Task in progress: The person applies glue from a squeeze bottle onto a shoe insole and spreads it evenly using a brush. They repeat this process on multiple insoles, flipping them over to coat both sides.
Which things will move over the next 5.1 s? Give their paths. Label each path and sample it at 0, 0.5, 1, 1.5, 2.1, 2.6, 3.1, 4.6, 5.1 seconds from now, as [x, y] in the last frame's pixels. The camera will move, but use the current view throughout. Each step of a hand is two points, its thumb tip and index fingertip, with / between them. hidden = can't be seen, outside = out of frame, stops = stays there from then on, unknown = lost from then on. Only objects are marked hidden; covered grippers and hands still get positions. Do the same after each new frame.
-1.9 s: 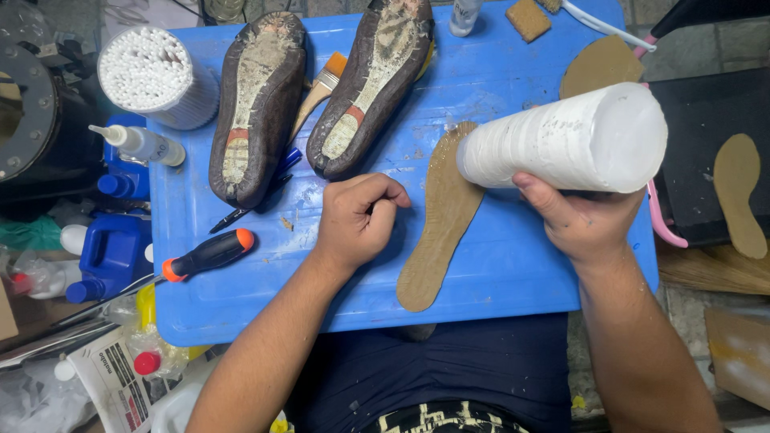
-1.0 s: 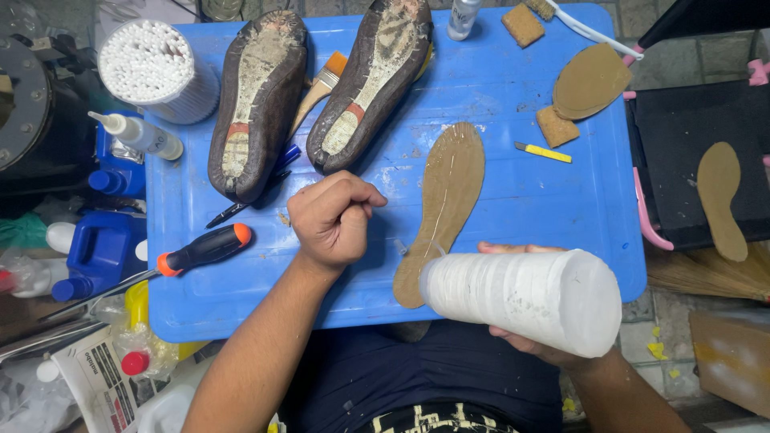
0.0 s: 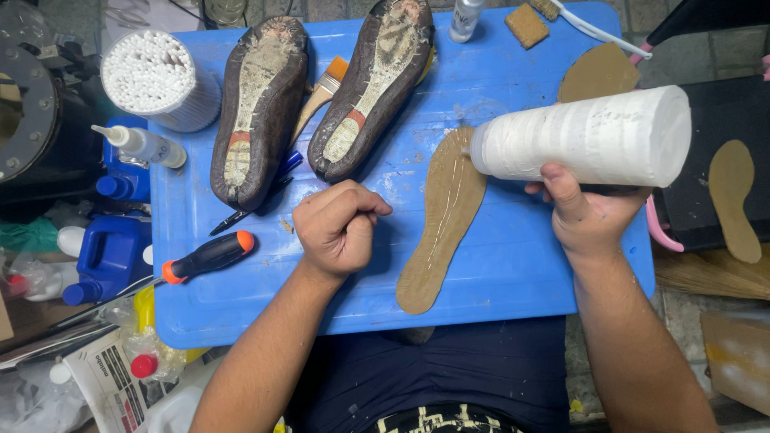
large white glue squeeze bottle: [577, 141] [588, 127] [554, 62] [552, 59] [557, 67] stops
black glue brush: [608, 189] [569, 192] [523, 166] [514, 157] [545, 179] [461, 230] [506, 166] [424, 289] [448, 245]
left hand: [359, 208]/[379, 207] [357, 208]/[379, 207] [357, 206]/[373, 203] [402, 207]/[401, 180] [448, 245]/[427, 159] [436, 279]/[425, 157] [401, 224]/[415, 170] [389, 213]/[404, 199] [389, 212]/[402, 201]
right hand: [551, 163]/[598, 119] [628, 127]/[581, 128] [584, 90]/[521, 72] [573, 84]/[505, 75] [551, 171]/[536, 162] [470, 238]/[461, 207] [498, 166]/[507, 154] [437, 303]/[424, 275] [435, 254]/[445, 243]

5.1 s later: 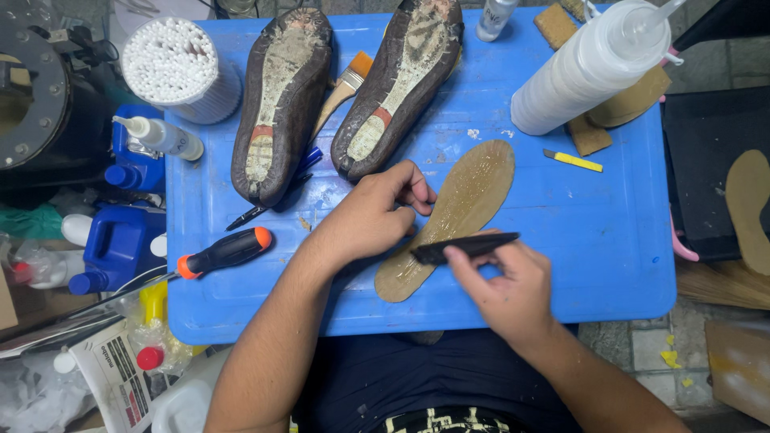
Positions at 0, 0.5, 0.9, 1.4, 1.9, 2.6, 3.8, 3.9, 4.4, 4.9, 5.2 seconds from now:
black glue brush: [464, 247] [492, 218] [487, 224] [547, 179] [549, 174] [491, 237] [557, 158] [538, 168] [566, 166] [614, 181] [586, 244]
tan insole: [449, 220] [446, 219] [449, 218] [450, 218] [450, 218] [449, 218] [450, 217] [451, 216] [446, 211] [477, 196] [507, 201]
left hand: [405, 211]/[420, 200] [405, 213]/[418, 200] [405, 214]/[418, 202] [405, 215]/[418, 203] [405, 216]/[418, 204] [402, 214]/[417, 199] [402, 210]/[419, 201] [403, 208]/[419, 199] [403, 206]/[418, 194] [466, 221]/[455, 175] [494, 232]/[479, 158]
right hand: [451, 255]/[461, 244] [479, 223]/[485, 217] [479, 232]/[484, 224] [530, 184]/[538, 181] [537, 173]/[543, 163] [474, 241]/[478, 235] [539, 159]/[548, 156] [532, 165]/[544, 160] [549, 167]/[559, 162] [632, 174]/[643, 162] [621, 198]/[595, 221]

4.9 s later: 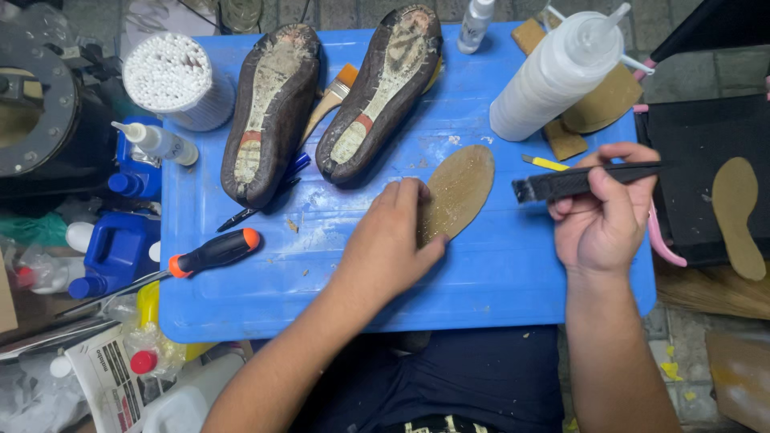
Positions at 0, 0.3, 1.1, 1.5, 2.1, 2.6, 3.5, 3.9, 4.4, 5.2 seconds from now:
large white glue squeeze bottle: [555, 77] [555, 77] [555, 77] [555, 77] [555, 77] [555, 77] [555, 77] [555, 77] [520, 73] [575, 77]
black glue brush: [585, 180] [568, 245] [627, 268] [694, 181] [732, 207] [768, 232] [543, 220] [485, 180] [501, 164] [554, 151]
tan insole: [443, 216] [476, 215] [643, 226] [681, 160] [672, 136] stops
tan insole: [738, 219] [738, 219] [738, 219] [738, 219] outside outside [436, 237] [394, 238] [402, 248] [427, 237]
left hand: [441, 239]/[423, 194] [474, 243]/[448, 173] [625, 260]/[572, 185] [512, 244]/[503, 241] [485, 257]/[479, 254] [500, 266]/[497, 258] [429, 185]/[424, 189] [393, 180]/[386, 180] [397, 179]/[413, 167] [374, 166]/[425, 165]
right hand: [600, 173]/[611, 158] [597, 195]/[574, 221] [664, 230]/[627, 203] [712, 142]/[685, 135] [667, 190]/[710, 190] [712, 230]/[748, 239] [586, 156]/[569, 192] [575, 96]/[449, 112] [548, 68]/[491, 71] [569, 100]/[558, 81]

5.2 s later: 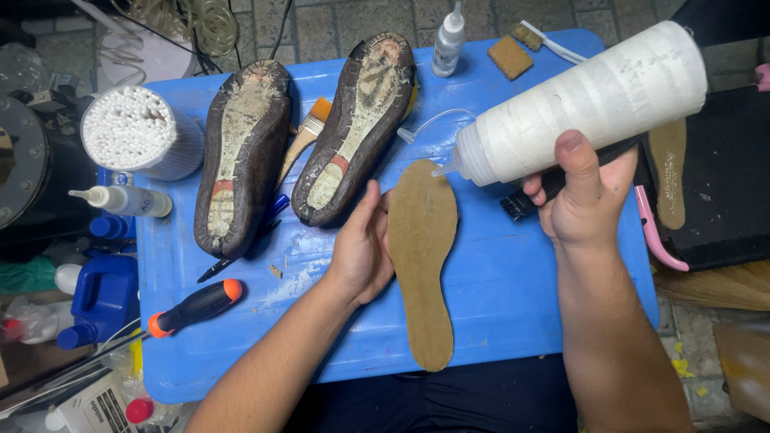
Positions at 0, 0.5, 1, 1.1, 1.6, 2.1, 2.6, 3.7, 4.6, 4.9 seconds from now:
large white glue squeeze bottle: [577, 106] [562, 113] [546, 123] [542, 123] [544, 124] [552, 126] [564, 135] [552, 221] [532, 276] [543, 258]
black glue brush: [556, 182] [543, 188] [513, 202] [510, 202] [511, 202] hidden hidden hidden hidden [531, 310]
left hand: [372, 186]/[424, 186] [408, 228]/[431, 191] [358, 182]/[429, 186] [355, 181]/[429, 185] [350, 182]/[429, 184] [341, 180]/[429, 183] [353, 181]/[426, 185] stops
right hand: [572, 133]/[561, 111] [548, 142]/[550, 115] [525, 156]/[533, 128] [520, 158]/[535, 122] [519, 158]/[535, 126] [521, 161]/[541, 134] [530, 182]/[545, 128] [520, 263]/[556, 187] [511, 315]/[532, 238] [551, 281]/[525, 235]

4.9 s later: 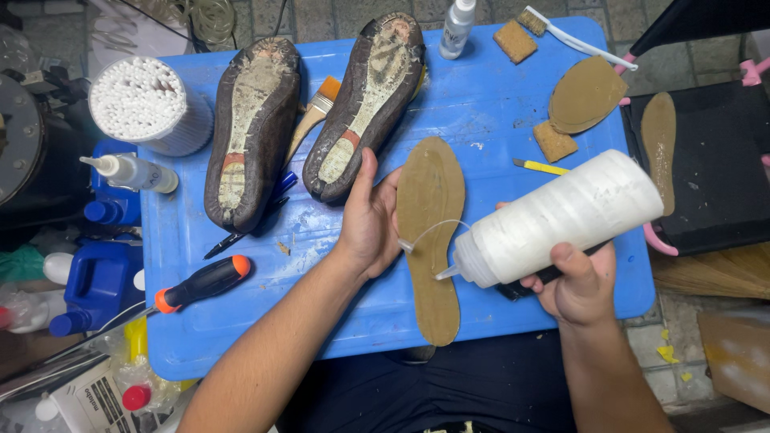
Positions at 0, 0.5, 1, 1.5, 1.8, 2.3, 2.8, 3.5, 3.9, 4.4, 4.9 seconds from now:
large white glue squeeze bottle: [557, 220] [526, 200] [530, 58] stops
black glue brush: [541, 275] [512, 274] [502, 142] [527, 204] [530, 149] [512, 153] [527, 150] [521, 178] [526, 167] [514, 207] [528, 195]
tan insole: [431, 239] [430, 240] [419, 254] [421, 251] [423, 256] [423, 256] [424, 258] [427, 250] [427, 248] [428, 245] [435, 246]
left hand: [363, 151]/[438, 161] [362, 153]/[438, 161] [403, 173]/[428, 175] [424, 197]/[437, 178] [434, 202]/[444, 183] [434, 201]/[443, 181] [435, 202]/[445, 180] [430, 192]/[440, 174] [429, 191]/[438, 173] [423, 180]/[430, 166] [422, 185]/[426, 174]
right hand: [562, 245]/[534, 206] [578, 190]/[527, 178] [547, 79]/[460, 84] [568, 134]/[544, 143] [610, 104]/[541, 118] [503, 155]/[510, 142] [520, 147]/[528, 136] [514, 173]/[521, 159] [514, 160]/[522, 147] [508, 200]/[514, 191] [515, 189]/[522, 177]

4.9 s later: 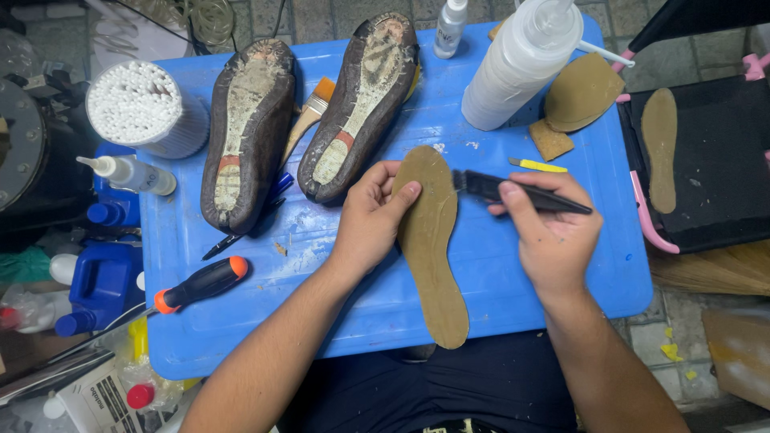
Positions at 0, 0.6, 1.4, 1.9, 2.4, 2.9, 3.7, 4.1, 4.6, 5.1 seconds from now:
large white glue squeeze bottle: [521, 64] [521, 64] [521, 64] [521, 64] [521, 64] [521, 64] [521, 64] [521, 64] [527, 74] [674, 174]
black glue brush: [521, 194] [513, 214] [524, 224] [539, 237] [531, 241] [538, 238] [553, 198] [514, 171] [500, 163] [626, 259]
tan insole: [430, 245] [432, 237] [437, 227] [438, 224] [440, 221] [439, 223] [422, 185] [378, 154] [407, 194] [451, 197]
left hand: [415, 185]/[420, 173] [409, 178]/[410, 165] [407, 177]/[407, 160] [408, 172]/[408, 154] [408, 172]/[407, 155] [408, 172]/[407, 155] [405, 182]/[406, 147] [364, 176]/[373, 155] [401, 211]/[397, 151] [445, 206]/[426, 148]
right hand: [507, 188]/[515, 175] [507, 210]/[511, 198] [515, 220]/[519, 207] [530, 235]/[535, 221] [522, 242]/[526, 228] [531, 237]/[536, 224] [592, 124]/[557, 145] [593, 67]/[479, 89] [568, 51]/[499, 58] [660, 219]/[646, 171]

